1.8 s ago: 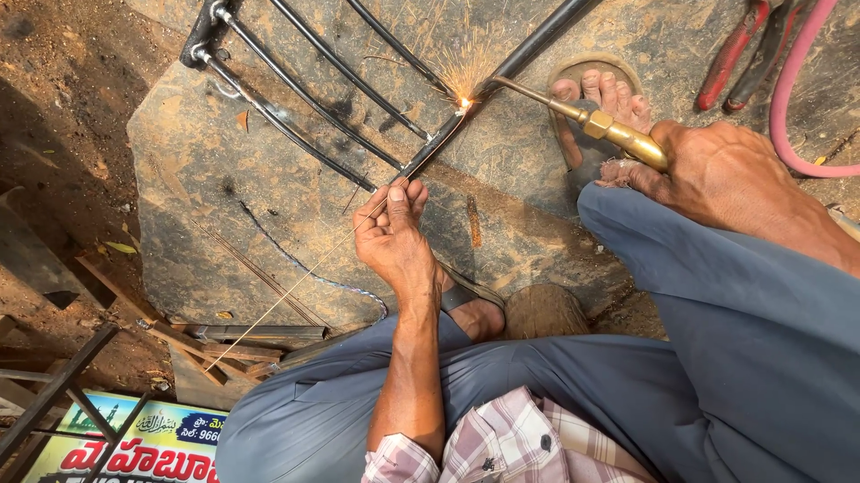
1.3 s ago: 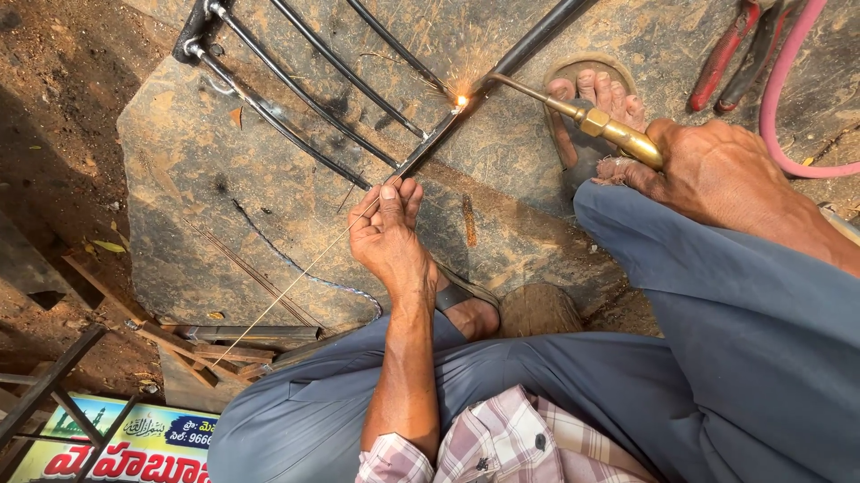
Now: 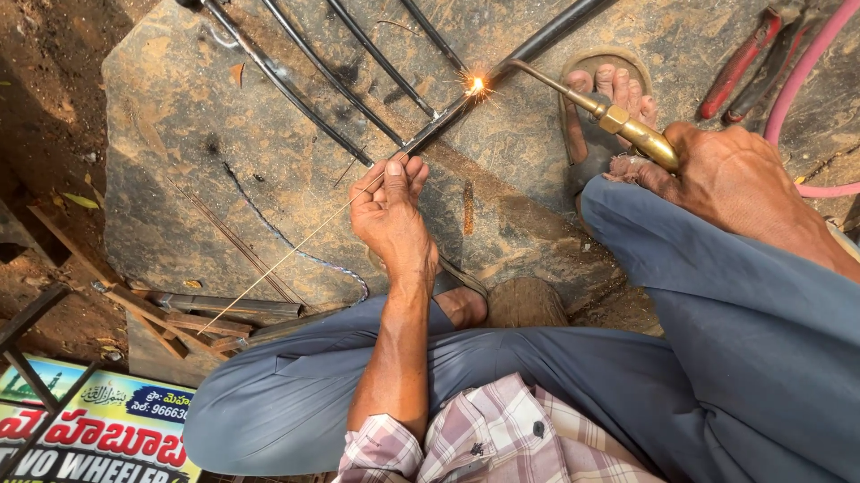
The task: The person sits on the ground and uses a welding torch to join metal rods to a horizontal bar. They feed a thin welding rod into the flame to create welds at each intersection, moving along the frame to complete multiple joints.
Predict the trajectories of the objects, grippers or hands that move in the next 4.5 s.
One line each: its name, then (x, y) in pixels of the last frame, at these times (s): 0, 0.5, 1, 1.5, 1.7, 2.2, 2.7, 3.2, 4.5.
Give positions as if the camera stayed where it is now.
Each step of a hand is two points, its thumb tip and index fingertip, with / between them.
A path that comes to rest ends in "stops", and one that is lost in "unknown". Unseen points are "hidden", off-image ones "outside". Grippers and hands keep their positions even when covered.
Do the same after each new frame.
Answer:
brass welding torch: (613, 119) (619, 117) (621, 116) (624, 115) (625, 113) (638, 106) (638, 104) stops
left hand: (392, 166)/(387, 162) (398, 165)/(391, 158) (400, 162)/(394, 157) (400, 159)/(395, 155) (399, 158)/(395, 153) (403, 156)/(399, 152) (404, 153)/(401, 149) (407, 151)/(403, 147) (392, 154)/(387, 155)
right hand: (638, 175)/(671, 162) (648, 169)/(681, 160) (649, 171)/(674, 164) (654, 170)/(677, 157) (651, 169)/(679, 160) (681, 160)/(690, 150) (674, 158)/(694, 143) (674, 159)/(693, 143) (673, 162)/(695, 134)

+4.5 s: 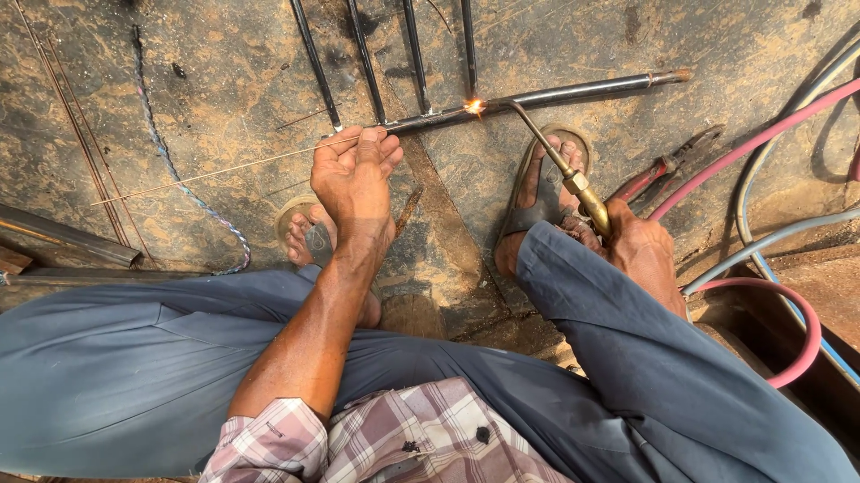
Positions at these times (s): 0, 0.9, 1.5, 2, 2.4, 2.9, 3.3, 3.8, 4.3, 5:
brass welding torch: (576, 182) (575, 182) (574, 181) (574, 180) (575, 182) (574, 180) (574, 180) (572, 179) (574, 180) (596, 169)
left hand: (369, 130)/(357, 129) (370, 128)/(359, 126) (371, 126)/(360, 124) (371, 128)/(360, 126) (371, 126)/(359, 124) (371, 126)/(359, 122) (371, 125)/(359, 122) (372, 127)/(361, 125) (372, 132)/(362, 130) (363, 121)/(347, 112)
right hand: (583, 236)/(600, 222) (580, 236)/(600, 222) (583, 236)/(600, 222) (581, 233)/(599, 223) (582, 233)/(600, 227) (583, 231)/(603, 224) (580, 229)/(602, 224) (581, 232)/(600, 226) (579, 230)/(599, 226) (590, 218)/(612, 211)

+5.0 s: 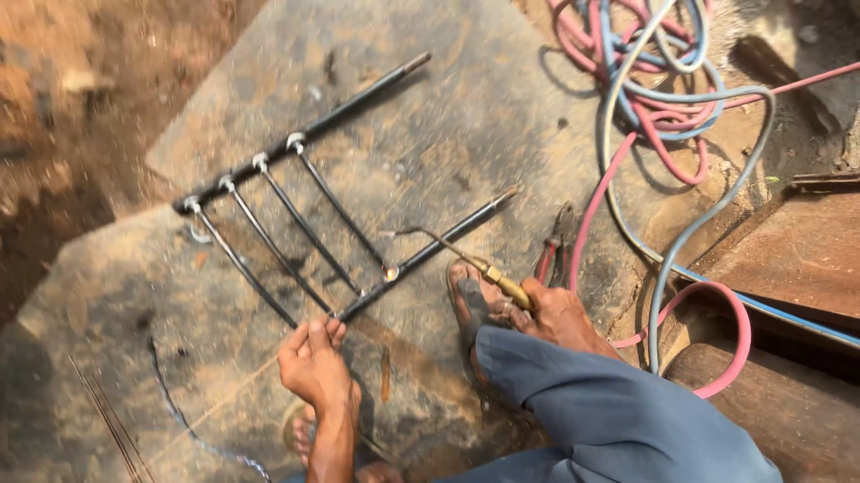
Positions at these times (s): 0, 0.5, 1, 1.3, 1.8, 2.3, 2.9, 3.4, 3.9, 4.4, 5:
brass welding torch: (492, 274) (439, 220) (486, 264) (454, 294) (464, 294) (462, 297) stops
thin copper-colored welding rod: (266, 366) (237, 411) (196, 475) (238, 460) (238, 422) (252, 423) stops
left hand: (316, 323)/(304, 322) (285, 194)/(271, 197) (263, 384)/(246, 386) (287, 394)/(274, 396) (304, 354)/(294, 355) (315, 351)/(310, 351) stops
right hand: (510, 308)/(522, 296) (513, 245)/(518, 227) (509, 308)/(523, 293) (483, 329)/(491, 316) (501, 333)/(502, 314) (494, 336)/(502, 314) (491, 337)/(503, 321) (491, 334)/(500, 313) (488, 335)/(502, 315) (489, 335)/(500, 316) (480, 327)/(480, 304)

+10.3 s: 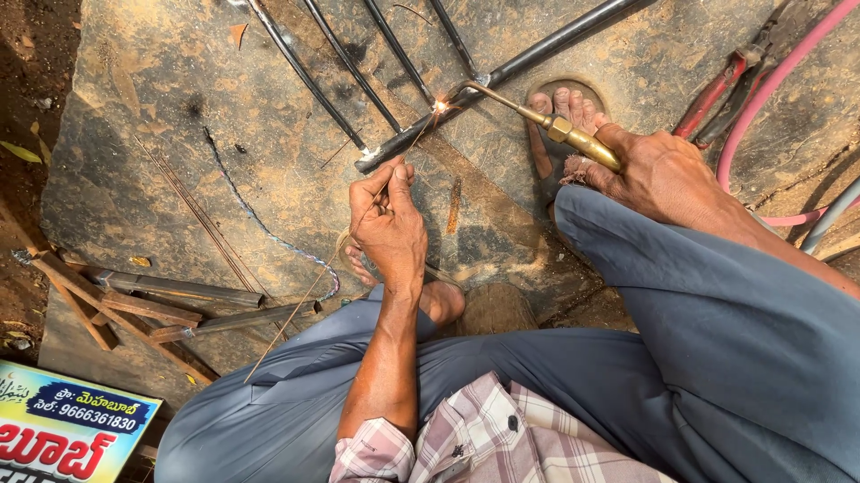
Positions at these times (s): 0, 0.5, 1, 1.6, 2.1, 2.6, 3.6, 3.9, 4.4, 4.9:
brass welding torch: (559, 129) (560, 130) (564, 129) (571, 124) (576, 119) (577, 116) stops
thin copper-colored welding rod: (341, 244) (344, 246) (341, 245) (337, 231) (329, 223) stops
left hand: (398, 172)/(395, 169) (401, 173)/(396, 169) (400, 171)/(396, 167) (400, 163)/(393, 161) (391, 156)/(386, 157) stops
right hand: (583, 174)/(597, 135) (584, 174)/(595, 139) (590, 171)/(598, 140) (595, 167)/(606, 142) (608, 161)/(613, 138) stops

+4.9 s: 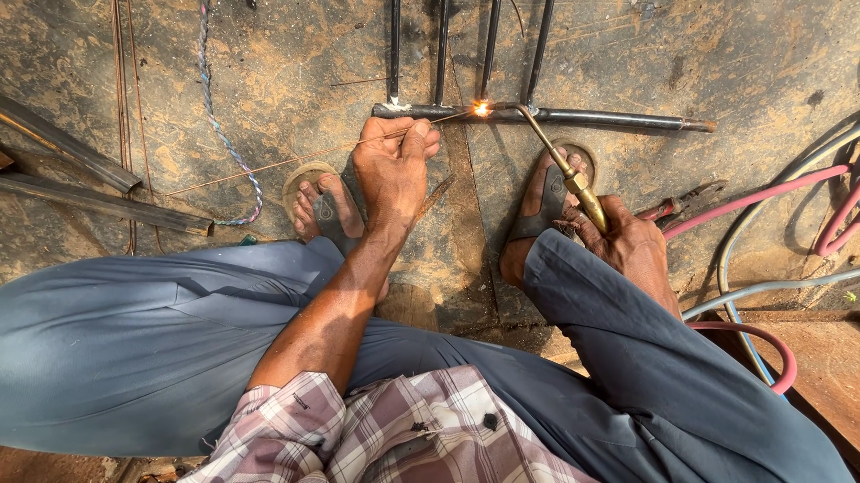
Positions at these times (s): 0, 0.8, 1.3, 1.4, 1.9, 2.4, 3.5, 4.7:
thin copper-colored welding rod: (314, 154) (320, 154) (322, 155) (322, 154) (322, 156) (322, 156) (331, 161) (329, 163)

